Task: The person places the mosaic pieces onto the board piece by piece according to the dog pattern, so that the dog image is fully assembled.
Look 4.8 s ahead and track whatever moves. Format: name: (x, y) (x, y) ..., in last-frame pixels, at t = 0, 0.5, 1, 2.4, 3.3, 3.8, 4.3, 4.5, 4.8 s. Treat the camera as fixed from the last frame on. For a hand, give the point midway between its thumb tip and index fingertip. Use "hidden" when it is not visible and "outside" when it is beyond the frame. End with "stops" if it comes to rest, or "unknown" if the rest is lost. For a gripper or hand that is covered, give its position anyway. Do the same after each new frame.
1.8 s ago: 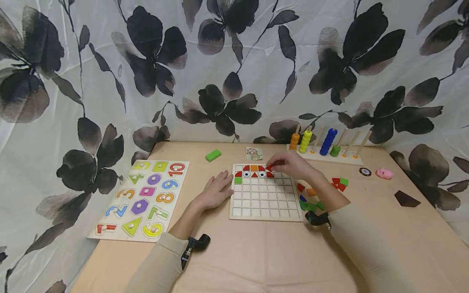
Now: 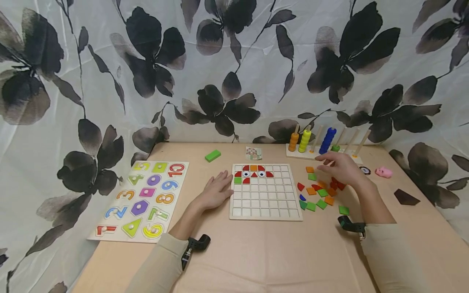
red quarter-circle tile: (335, 180) (334, 181) (323, 175) (262, 181) stops
green square tile: (343, 180) (343, 180) (343, 180) (343, 180) hidden hidden (343, 180) (338, 173) (307, 168)
right hand: (315, 164) (333, 178) (321, 174) (260, 182) (308, 165) (340, 178) (343, 179) (338, 172) (308, 168)

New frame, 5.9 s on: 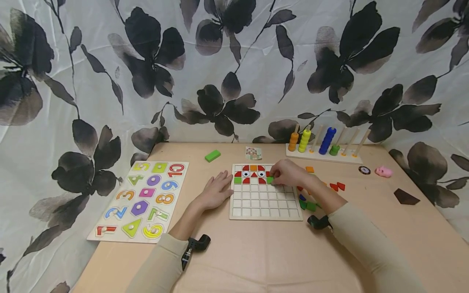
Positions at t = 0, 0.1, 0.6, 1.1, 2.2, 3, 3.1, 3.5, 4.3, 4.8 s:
red quarter-circle tile: (334, 186) (334, 186) (334, 186) (334, 186) (278, 172) (238, 188) stops
right hand: (270, 181) (270, 182) (293, 171) (335, 179) (277, 174) (237, 189) (237, 189) (236, 188) (269, 174) (296, 185)

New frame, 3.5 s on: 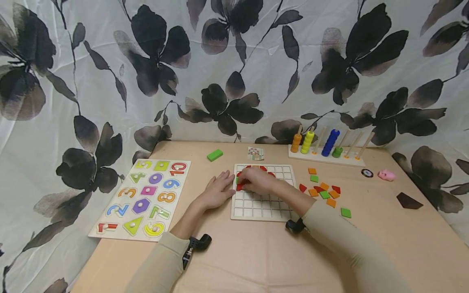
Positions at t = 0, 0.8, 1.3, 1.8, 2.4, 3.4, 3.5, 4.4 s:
red quarter-circle tile: (303, 188) (303, 188) (303, 188) (302, 188) (275, 174) (247, 189) stops
right hand: (239, 188) (272, 174) (299, 185) (300, 190) (273, 177) (244, 189) (244, 190) (281, 177)

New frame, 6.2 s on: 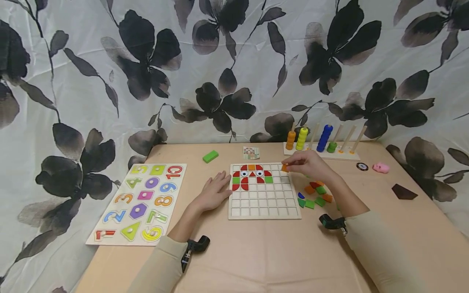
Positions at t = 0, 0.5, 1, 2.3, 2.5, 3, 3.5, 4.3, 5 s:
orange square tile: (285, 168) (253, 183) stops
red quarter-circle tile: (332, 184) (332, 184) (332, 184) (332, 184) (331, 183) (328, 178) (281, 171) (260, 186) (260, 187)
right hand: (285, 168) (251, 183) (249, 187) (318, 174) (330, 182) (328, 179) (281, 171) (258, 186) (259, 186)

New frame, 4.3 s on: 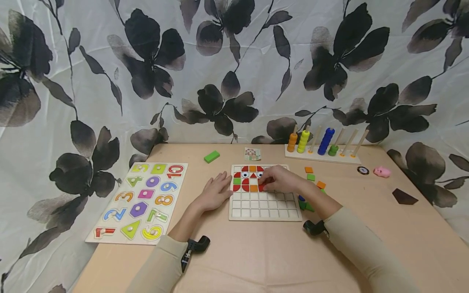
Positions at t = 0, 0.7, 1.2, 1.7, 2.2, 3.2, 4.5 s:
red quarter-circle tile: (316, 187) (316, 187) (316, 187) (315, 187) (310, 176) (270, 187) (271, 188)
right hand: (259, 188) (260, 187) (297, 172) (313, 187) (309, 179) (269, 188) (296, 171)

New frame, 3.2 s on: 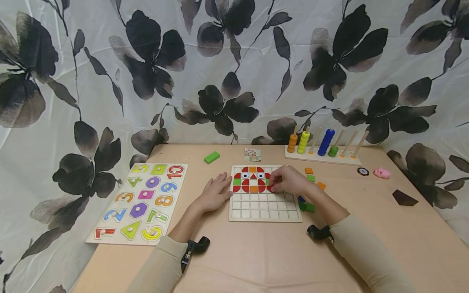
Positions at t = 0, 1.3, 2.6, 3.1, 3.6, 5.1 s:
green square tile: (342, 211) (342, 211) (336, 201) (274, 179) (257, 190) (255, 195)
right hand: (270, 189) (296, 172) (336, 201) (276, 178) (256, 190) (304, 164)

